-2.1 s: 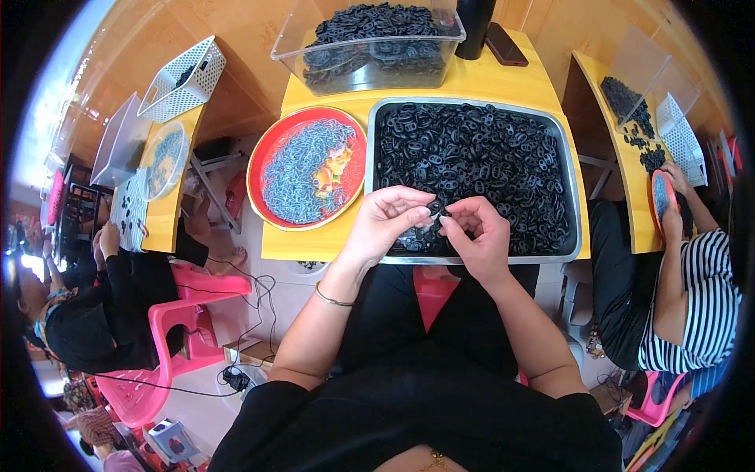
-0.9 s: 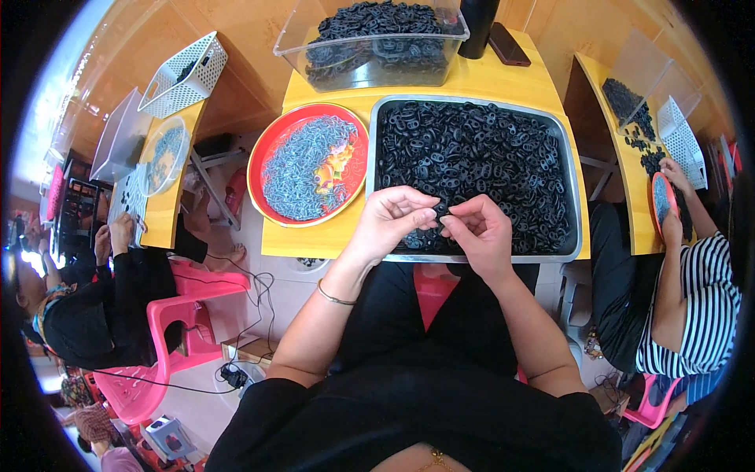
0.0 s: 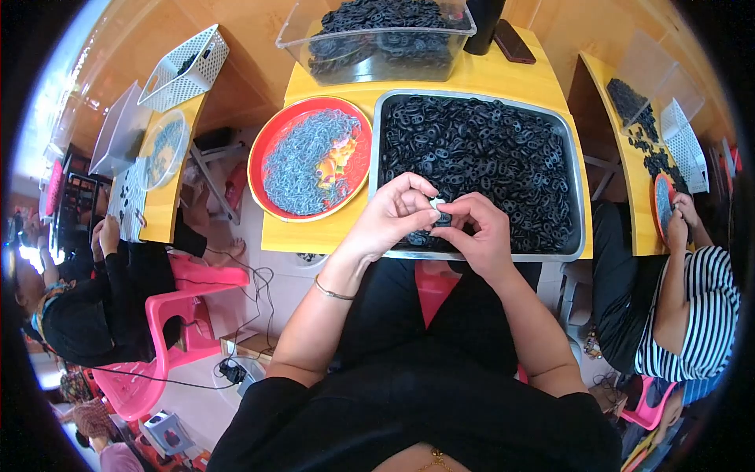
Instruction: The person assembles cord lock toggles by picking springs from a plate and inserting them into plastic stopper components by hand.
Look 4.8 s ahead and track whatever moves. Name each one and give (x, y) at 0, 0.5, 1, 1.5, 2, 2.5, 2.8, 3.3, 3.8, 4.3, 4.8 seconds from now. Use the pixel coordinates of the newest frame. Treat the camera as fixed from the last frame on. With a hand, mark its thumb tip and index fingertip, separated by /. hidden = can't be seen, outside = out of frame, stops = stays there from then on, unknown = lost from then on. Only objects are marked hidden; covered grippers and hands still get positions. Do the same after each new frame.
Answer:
left hand: (437, 210)/(435, 189) (438, 210)/(435, 188) (437, 209)/(437, 187) (437, 211)/(436, 189) (435, 211)/(437, 190) (374, 4)/outside (361, 92)/(361, 89) (341, 175)/(342, 172) (342, 173)/(340, 167) (327, 161)/(327, 156) (321, 155)/(319, 158)
right hand: (437, 230)/(442, 205) (439, 227)/(446, 203) (440, 229)/(444, 202) (440, 230)/(444, 203) (439, 228)/(441, 205) (443, 215)/(446, 186) (447, 212)/(448, 190) (451, 210)/(447, 193) (448, 211)/(446, 196) (451, 209)/(448, 192) (451, 209)/(448, 190)

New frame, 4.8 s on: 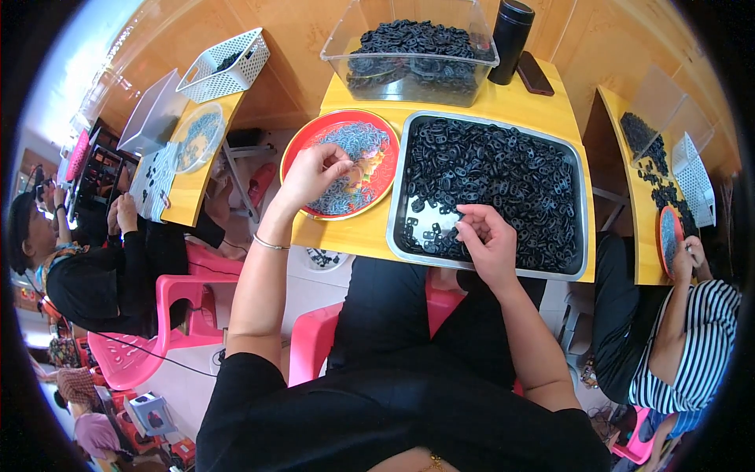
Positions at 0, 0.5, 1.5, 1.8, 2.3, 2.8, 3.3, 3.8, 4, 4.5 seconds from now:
small metal spring: (354, 163) (350, 163) (360, 181) (356, 178) (355, 174) (416, 181) (440, 201) hidden hidden hidden
left hand: (351, 161)/(349, 164) (349, 159)/(344, 163) (357, 179)/(360, 176) (355, 173)/(356, 178) (354, 168)/(356, 172) (411, 173)/(410, 175) (431, 202)/(437, 197) (444, 225)/(447, 224) stops
right hand: (464, 222)/(463, 204) (464, 222)/(462, 206) (368, 184)/(367, 183) (371, 182)/(375, 175) (380, 177)/(377, 167) (454, 205)/(454, 197) (468, 214)/(468, 209) (485, 214)/(484, 205) stops

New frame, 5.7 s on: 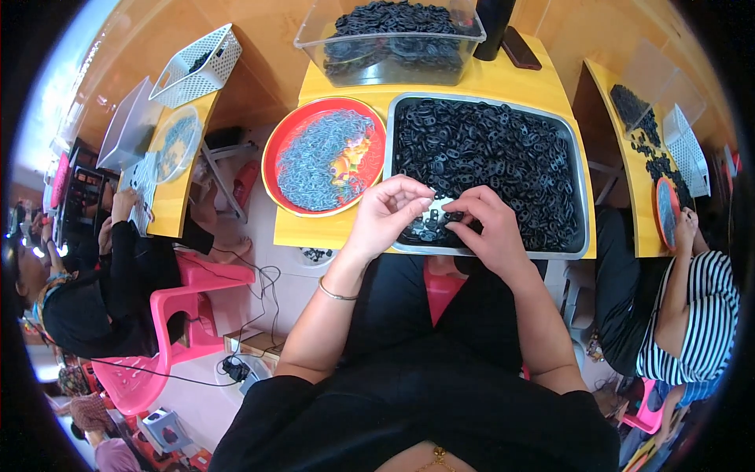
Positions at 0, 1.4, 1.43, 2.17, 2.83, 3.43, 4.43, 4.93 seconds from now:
small black plastic plunger insert: (452, 216) (446, 204) (448, 204) (446, 210) (452, 203) (457, 198) (451, 207) (452, 209)
left hand: (429, 199)/(431, 190) (435, 203)/(439, 190) (436, 205)/(439, 189) (439, 210)/(437, 182) (440, 211)/(441, 190) (438, 220)/(441, 207) (435, 199)/(435, 188) (437, 203)/(437, 191)
right hand: (459, 223)/(454, 207) (456, 207)/(452, 197) (457, 207)/(453, 196) (453, 213)/(453, 202) (463, 204)/(459, 190) (469, 198)/(464, 186) (460, 211)/(460, 198) (457, 212)/(460, 200)

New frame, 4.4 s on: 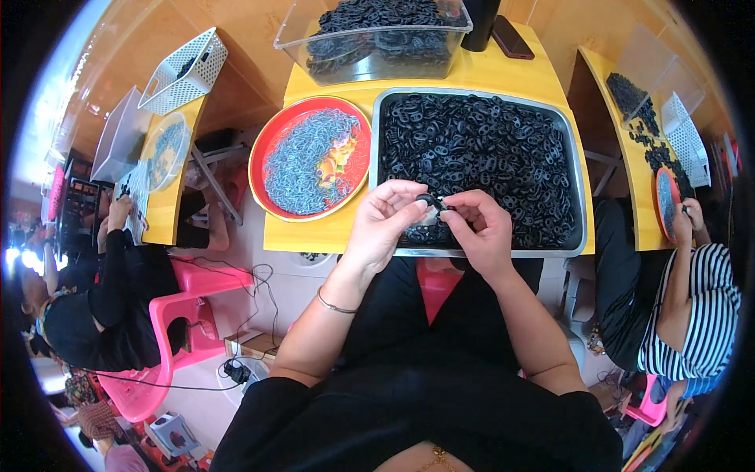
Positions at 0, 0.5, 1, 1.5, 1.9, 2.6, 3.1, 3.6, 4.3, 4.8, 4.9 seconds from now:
black plastic cord lock toggle: (426, 201) (433, 203) (437, 205) (440, 207) (437, 210) (440, 224) (437, 218) hidden hidden hidden hidden
left hand: (423, 200)/(423, 188) (425, 203)/(425, 191) (428, 208)/(429, 196) (432, 212)/(432, 202) (429, 209)/(429, 198) (434, 218)/(430, 209) (429, 211)/(428, 198) outside (341, 177)/(345, 173) (339, 178)/(339, 173) (338, 177)/(337, 172)
right hand: (451, 211)/(450, 197) (447, 212)/(450, 199) (446, 213)/(451, 201) (446, 214)/(455, 200) (438, 224)/(441, 188) (437, 231)/(438, 210) (434, 233)/(434, 201) (441, 216)/(441, 188) stops

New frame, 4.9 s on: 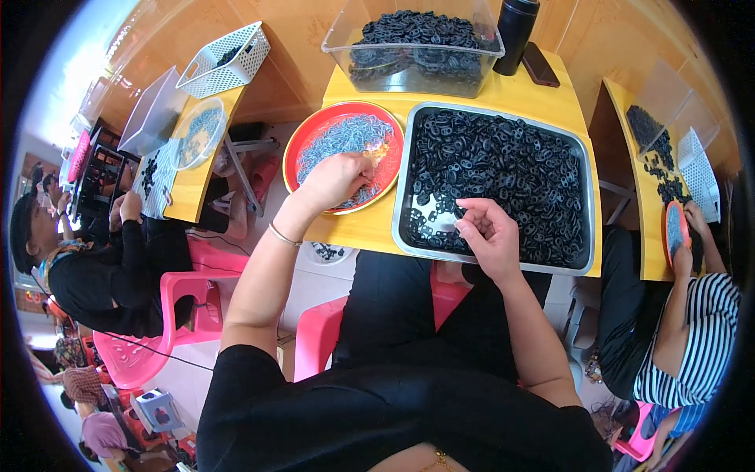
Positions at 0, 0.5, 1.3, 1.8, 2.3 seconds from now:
small metal spring: (375, 177) (423, 171) (439, 188) (430, 174) (434, 197)
small black plastic stopper piece: hidden hidden (449, 206) (426, 231) (319, 273)
left hand: (368, 177)/(367, 173) (417, 171)/(420, 164) (435, 189)/(437, 177) (424, 178)/(424, 164) (428, 204)/(428, 188)
right hand: (462, 221)/(463, 201) (466, 215)/(468, 195) (463, 209)/(460, 204) (436, 236)/(430, 225) (325, 263)/(324, 263)

